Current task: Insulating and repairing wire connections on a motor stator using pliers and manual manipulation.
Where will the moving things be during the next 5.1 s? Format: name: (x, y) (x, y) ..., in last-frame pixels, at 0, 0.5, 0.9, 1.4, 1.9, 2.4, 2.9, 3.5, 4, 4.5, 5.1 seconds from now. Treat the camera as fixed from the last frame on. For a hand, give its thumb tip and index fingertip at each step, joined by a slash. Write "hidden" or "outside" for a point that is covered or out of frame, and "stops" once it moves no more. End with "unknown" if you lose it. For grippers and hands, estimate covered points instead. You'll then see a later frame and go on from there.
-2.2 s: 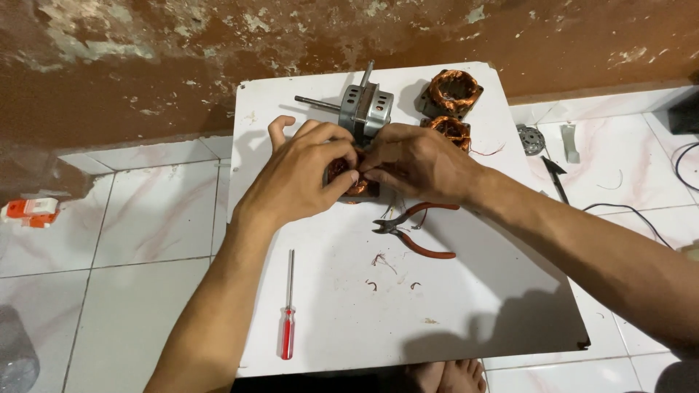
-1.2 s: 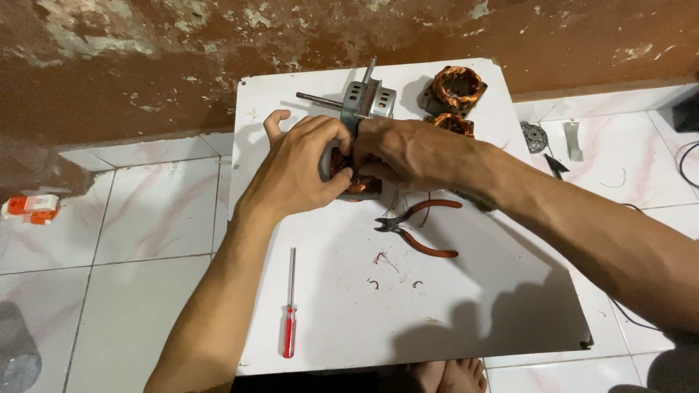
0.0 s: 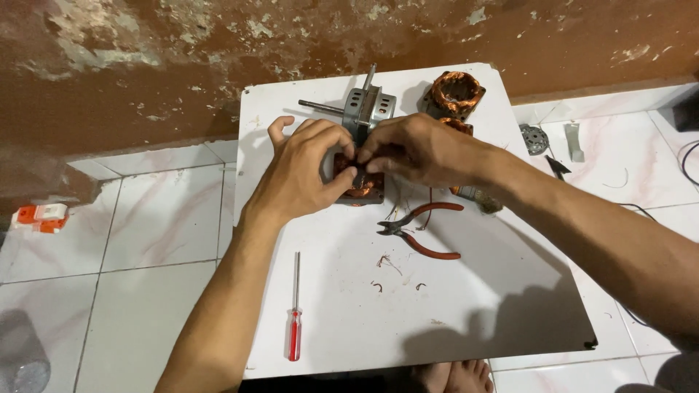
left hand: (360, 168)/(347, 161) (365, 172)/(357, 176) (363, 170)/(356, 175) (367, 165)/(358, 174) (369, 169)/(358, 169) (363, 146)/(355, 158) (418, 179)/(398, 172) (398, 170)/(391, 171) (400, 172)/(391, 175) (408, 170)/(402, 169) (403, 166)/(397, 174)
right hand: (371, 171)/(371, 169) (389, 211)/(390, 196) (379, 196)/(377, 180) (416, 172)/(404, 160) (413, 194)/(415, 190) (406, 194)/(411, 186) (412, 170)/(408, 168) (406, 183)/(407, 167) (415, 171)/(419, 170) (422, 164)/(422, 166) (414, 167)/(417, 176)

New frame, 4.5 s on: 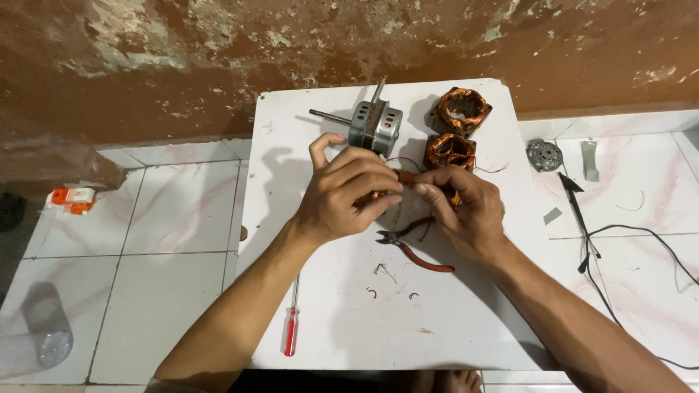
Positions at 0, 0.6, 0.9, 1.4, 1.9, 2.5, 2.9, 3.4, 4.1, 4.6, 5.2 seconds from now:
left hand: (404, 192)/(399, 190) (400, 187)/(394, 194) (400, 188)/(394, 195) (397, 188)/(391, 194) (390, 188)/(386, 191) (382, 182)/(376, 183) (359, 184)/(351, 187) (352, 193)/(350, 193) (352, 196)/(352, 192) (356, 190)/(354, 193) (358, 191)/(358, 191)
right hand: (420, 185)/(420, 186) (412, 188)/(415, 195) (422, 184)/(421, 210) (410, 193)/(409, 193) (410, 195)/(412, 193) (404, 196)/(405, 196) (393, 193)/(392, 185) (378, 193)/(381, 191) (378, 196)/(376, 188) (377, 193)/(374, 183) (374, 190)/(374, 184)

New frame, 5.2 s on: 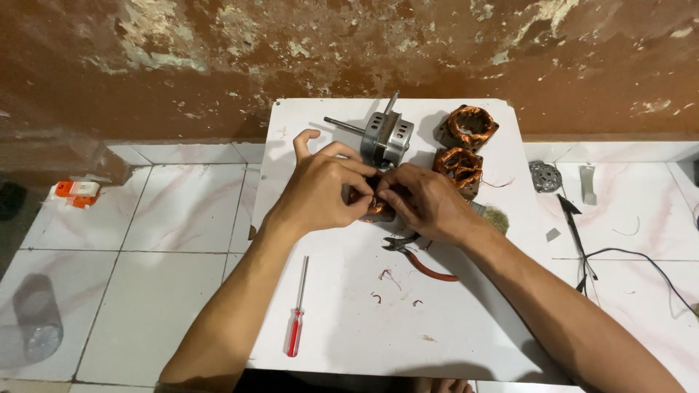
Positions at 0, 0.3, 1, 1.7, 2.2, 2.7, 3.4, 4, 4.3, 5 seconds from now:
left hand: (367, 197)/(368, 196) (367, 193)/(368, 190) (375, 194)/(370, 181) (384, 221)/(375, 193) (378, 215)/(376, 193) (380, 215)/(379, 197) (379, 213)/(380, 197) (383, 215)/(380, 199) (373, 199)/(378, 190) (374, 192)/(374, 197)
right hand: (384, 196)/(383, 191) (384, 195)/(382, 191) (384, 196)/(384, 193) (386, 193)/(387, 189) (383, 191)/(386, 189) (388, 188)/(385, 185) (392, 203)/(385, 195) (400, 195)/(383, 187) (415, 191)/(392, 172) (415, 191)/(395, 171)

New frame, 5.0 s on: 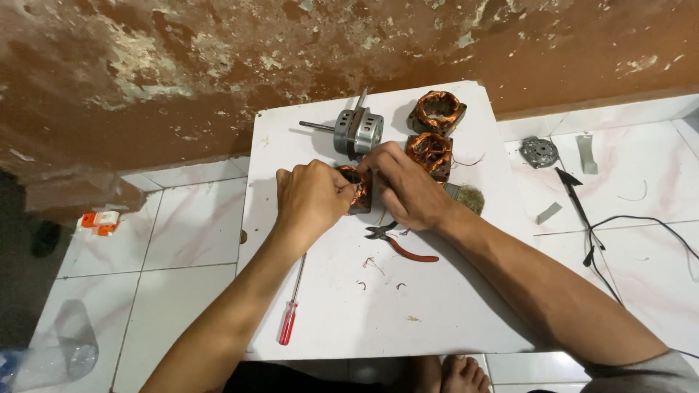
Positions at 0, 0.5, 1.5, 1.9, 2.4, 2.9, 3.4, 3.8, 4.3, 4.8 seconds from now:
left hand: (346, 190)/(348, 194) (343, 189)/(345, 190) (349, 190)/(350, 192) (347, 187)/(346, 189) (297, 114)/(306, 143) (322, 145)/(322, 166) (334, 150)/(333, 171) (334, 151)/(327, 178) (329, 151)/(318, 183) (331, 150)/(321, 184)
right hand: (381, 184)/(359, 167) (384, 180)/(360, 166) (385, 180)/(362, 165) (384, 178)/(367, 165) (427, 118)/(425, 117) (371, 168)/(374, 162) (387, 172)/(390, 167) (473, 83)/(466, 72) (448, 126)/(445, 120) (451, 160)/(450, 150)

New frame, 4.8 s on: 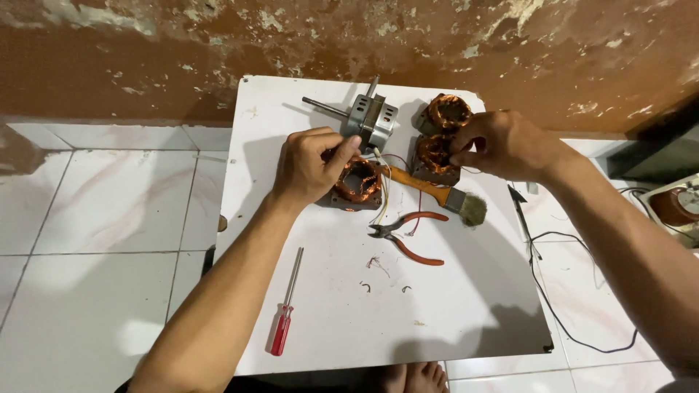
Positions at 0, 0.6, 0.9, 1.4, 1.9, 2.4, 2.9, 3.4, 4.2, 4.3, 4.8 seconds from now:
left hand: (360, 133)/(335, 169) (362, 136)/(337, 171) (359, 141)/(350, 158) (360, 139)/(352, 158) (360, 140)/(351, 158) (360, 139)/(351, 158) (360, 139)/(353, 158) (360, 139)/(353, 158) (358, 139)/(352, 157) (357, 138)/(351, 156) (359, 132)/(338, 166)
right hand: (458, 163)/(456, 153) (458, 154)/(466, 158) (468, 155)/(463, 152) (472, 172)/(470, 177) (478, 177)/(470, 173) (480, 173)/(475, 170) (497, 168)/(495, 161) (498, 152)/(499, 149) (443, 250)/(443, 248) (437, 258)/(440, 251) (409, 238)/(402, 216)

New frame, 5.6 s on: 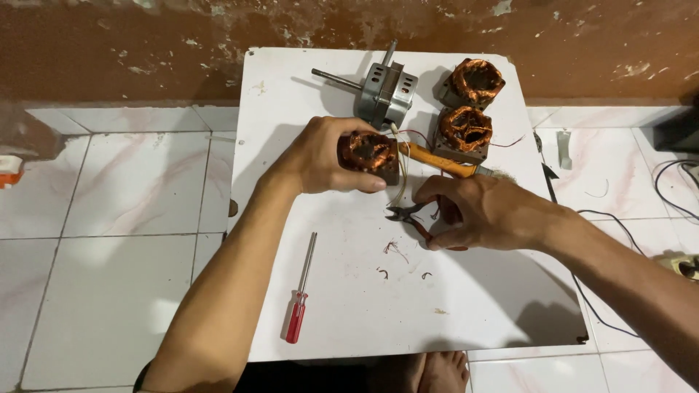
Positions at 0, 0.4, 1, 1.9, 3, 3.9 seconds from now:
copper-wound motor stator with lead wires: (368, 157) (378, 143) (376, 140) (391, 155) (392, 170) (388, 162)
left hand: (381, 193)/(379, 145) (358, 110)/(391, 136) (350, 106)/(396, 123) (402, 169)/(401, 124) (396, 188)/(408, 139) (388, 193)/(396, 132)
right hand: (433, 245)/(425, 203) (423, 222)/(416, 191) (417, 153)/(420, 131) (434, 172)/(434, 152) (418, 180)/(406, 172) (425, 157)/(412, 147)

